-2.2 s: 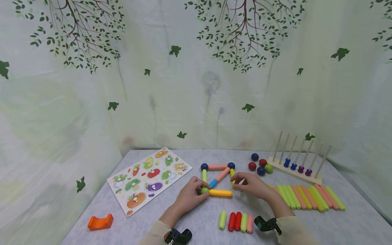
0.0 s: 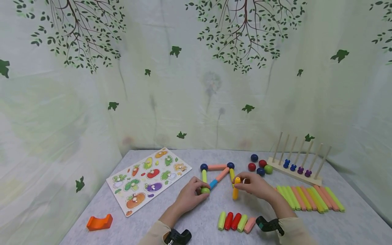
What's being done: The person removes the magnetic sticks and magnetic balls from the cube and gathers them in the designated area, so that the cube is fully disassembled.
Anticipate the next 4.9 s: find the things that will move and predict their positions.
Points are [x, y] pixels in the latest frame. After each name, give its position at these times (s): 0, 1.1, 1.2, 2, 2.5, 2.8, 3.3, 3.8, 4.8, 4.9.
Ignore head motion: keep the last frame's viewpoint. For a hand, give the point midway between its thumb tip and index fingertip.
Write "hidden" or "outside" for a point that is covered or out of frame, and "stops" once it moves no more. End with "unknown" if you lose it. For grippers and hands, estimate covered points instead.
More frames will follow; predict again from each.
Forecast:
long orange-yellow magnetic stick: [236, 189] [266, 192] [266, 193] [268, 198] stops
long yellow magnetic stick: [232, 176] [232, 176] [232, 176] [232, 176] [232, 176] [233, 178] [235, 176] [237, 176] [247, 181] [250, 181]
right hand: [228, 184] [253, 186] [253, 187] [244, 182] [227, 183] [226, 185] [227, 183] [230, 178] [241, 175] [244, 174]

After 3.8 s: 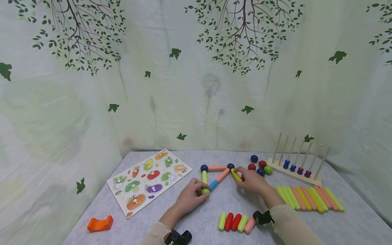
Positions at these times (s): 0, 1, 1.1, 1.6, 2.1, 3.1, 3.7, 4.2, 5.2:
long yellow magnetic stick: [236, 176] [246, 182] [249, 182] [258, 193] [260, 198] stops
long pink magnetic stick: [223, 176] [223, 176] [223, 176] [223, 176] [223, 176] [223, 176] [221, 179] [224, 181] [234, 178]
right hand: [230, 178] [241, 175] [243, 174] [247, 182] [248, 185] [223, 181] [216, 182] [217, 186] [227, 179]

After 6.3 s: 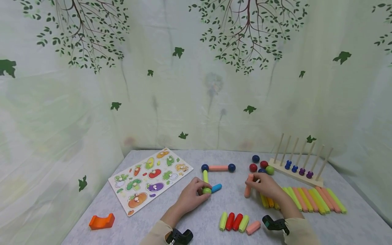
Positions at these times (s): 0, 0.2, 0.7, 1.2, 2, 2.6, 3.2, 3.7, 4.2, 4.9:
long pink magnetic stick: [249, 186] [251, 186] [256, 193] stops
short blue magnetic stick: [216, 188] [216, 188] [216, 188] [216, 188] [223, 194] [223, 193] [224, 193] [224, 195] [224, 200] [219, 218]
dark blue magnetic ball: [232, 167] [232, 167] [232, 167] [232, 167] [239, 173] stops
long pink magnetic stick: [218, 168] [218, 168] [218, 168] [218, 168] [225, 173] stops
green magnetic ball: [207, 191] [207, 191] [207, 191] [207, 191] [213, 197] stops
long lime green magnetic stick: [205, 177] [205, 177] [205, 177] [205, 177] [212, 182] stops
left hand: [206, 191] [206, 191] [206, 191] [206, 191] [211, 197] stops
right hand: [241, 183] [243, 182] [245, 184] [246, 188] [224, 194] [221, 195] [222, 192] [216, 195] [216, 200] [211, 211]

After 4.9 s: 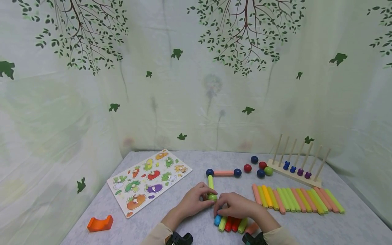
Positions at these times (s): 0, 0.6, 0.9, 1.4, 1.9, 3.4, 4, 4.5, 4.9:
dark blue magnetic ball: [238, 173] [238, 173] [238, 173] [238, 173] [237, 173] [237, 177] [249, 174] [251, 171] [250, 168]
red magnetic ball: [247, 168] [247, 168] [247, 168] [247, 168] [247, 168] [247, 168] [247, 168] [246, 167] [243, 161]
right hand: [210, 212] [210, 217] [212, 221] [212, 204] [226, 174] [228, 180] [240, 176] [243, 173] [233, 175]

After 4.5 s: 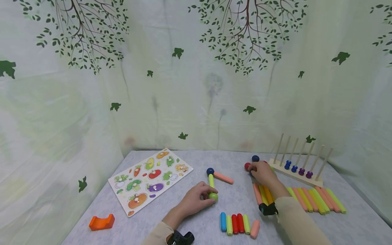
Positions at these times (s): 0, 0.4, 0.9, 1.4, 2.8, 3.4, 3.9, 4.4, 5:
long pink magnetic stick: [224, 178] [224, 178] [222, 179] [222, 174] [245, 182] [252, 195] stops
green magnetic ball: [213, 197] [213, 197] [213, 197] [213, 197] [213, 196] [213, 196] [213, 197] [219, 197] [225, 197]
left hand: [211, 197] [211, 196] [211, 196] [211, 196] [211, 197] [211, 197] [210, 196] [213, 194] [205, 184]
right hand: [244, 173] [234, 175] [222, 183] [218, 176] [236, 176] [240, 183] [240, 184] [232, 184] [216, 196]

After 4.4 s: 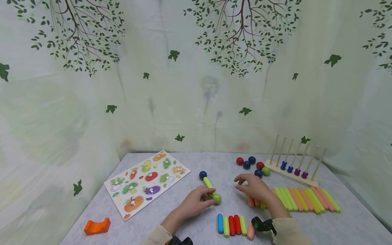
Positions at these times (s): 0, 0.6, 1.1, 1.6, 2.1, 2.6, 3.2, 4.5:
green magnetic ball: [216, 198] [221, 198] [230, 195] [233, 195] [232, 192] [237, 185] [249, 170] hidden
long lime green magnetic stick: [208, 184] [210, 187] [214, 191] [216, 195] stops
dark blue magnetic ball: [203, 175] [201, 177] [199, 188] [200, 194] stops
left hand: [210, 196] [202, 185] [198, 184] [202, 194] stops
right hand: [229, 185] [213, 197] [223, 196] [223, 196] [222, 195] [228, 186] [240, 172] [236, 175]

